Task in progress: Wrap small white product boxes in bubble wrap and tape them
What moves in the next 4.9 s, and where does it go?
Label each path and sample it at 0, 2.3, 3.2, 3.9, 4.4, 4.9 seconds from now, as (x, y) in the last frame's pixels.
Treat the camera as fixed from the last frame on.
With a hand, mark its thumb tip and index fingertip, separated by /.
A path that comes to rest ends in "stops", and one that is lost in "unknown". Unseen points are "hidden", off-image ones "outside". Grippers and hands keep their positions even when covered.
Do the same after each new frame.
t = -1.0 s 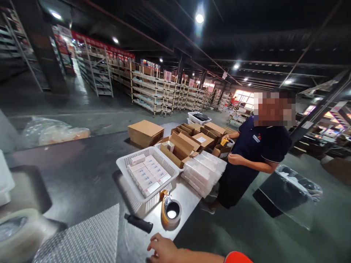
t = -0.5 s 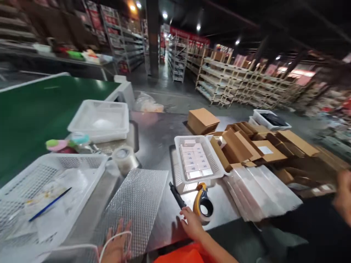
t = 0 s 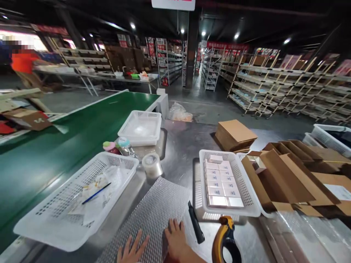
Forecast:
white product box with blue print: hidden (255, 167) (154, 211) (155, 212) stops
bubble wrap sheet: (151, 219) (145, 226) (138, 237) (142, 229) (151, 222) (150, 219)
left hand: outside/(149, 238) (139, 252)/(149, 222) (140, 253)/(138, 225) (137, 254)/(136, 229) (142, 254)/(140, 231) (139, 253)/(144, 226)
right hand: (167, 250)/(163, 229) (255, 174)/(262, 166) (160, 218)/(163, 210) (160, 225)/(163, 213) (213, 159)/(213, 152) (217, 161)/(217, 158)

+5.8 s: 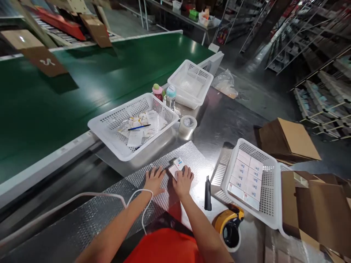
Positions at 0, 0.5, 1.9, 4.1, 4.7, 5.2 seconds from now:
white product box with blue print: (180, 165) (180, 167) (179, 167) (180, 167) (173, 175) (158, 181)
small pinkish-white product box: (174, 172) (174, 174) (174, 171) (176, 169) (169, 176) (155, 183)
bubble wrap sheet: (165, 179) (168, 178) (161, 179) (165, 176) (160, 179) (151, 188)
right hand: (174, 178)/(177, 173) (181, 171)/(181, 168) (179, 174)/(180, 164) (177, 176)/(183, 164) (172, 182)/(175, 169) (150, 197)/(159, 174)

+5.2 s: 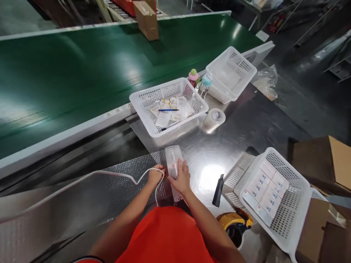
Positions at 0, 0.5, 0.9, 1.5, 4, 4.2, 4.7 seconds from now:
white product box with blue print: (175, 165) (196, 157) (197, 157) (198, 161) hidden hidden hidden
small pinkish-white product box: (173, 166) (192, 158) (194, 158) (195, 164) hidden hidden hidden
bubble wrap sheet: (169, 169) (185, 162) (186, 161) (186, 165) (204, 162) (200, 166) (197, 166)
black utility knife: (218, 191) (218, 191) (218, 191) (219, 186) (216, 201) stops
left hand: (167, 169)/(166, 169) (179, 172)/(185, 162) stops
right hand: (167, 177)/(178, 160) (193, 165)/(198, 152) (193, 165)/(200, 153) (219, 196)/(223, 192) (198, 176)/(198, 172) (187, 182)/(191, 171) (209, 205)/(209, 195)

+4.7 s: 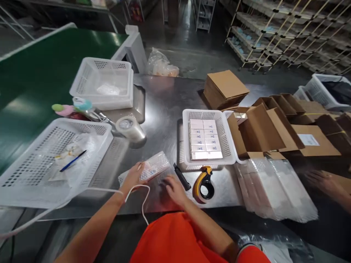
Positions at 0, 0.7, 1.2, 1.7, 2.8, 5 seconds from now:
bubble wrap sheet: (147, 170) (147, 182) (143, 181) (141, 183) (149, 183) (237, 156)
yellow tape dispenser: (204, 185) (198, 199) (168, 189) (139, 180) (145, 204) (235, 217)
left hand: (147, 179)/(145, 164) (149, 188)/(151, 175) (152, 186)/(153, 174) (149, 183)/(143, 169) (146, 190)/(156, 168) (243, 176)/(266, 172)
right hand: (170, 188)/(165, 182) (200, 200)/(200, 202) unknown

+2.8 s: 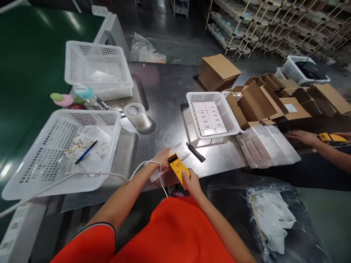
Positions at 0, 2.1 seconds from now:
bubble wrap sheet: (170, 161) (248, 120)
yellow tape dispenser: (179, 170) (256, 160)
left hand: (168, 167)/(172, 148) (253, 136)/(270, 129)
right hand: (184, 171)/(185, 176) (290, 160)/(301, 155)

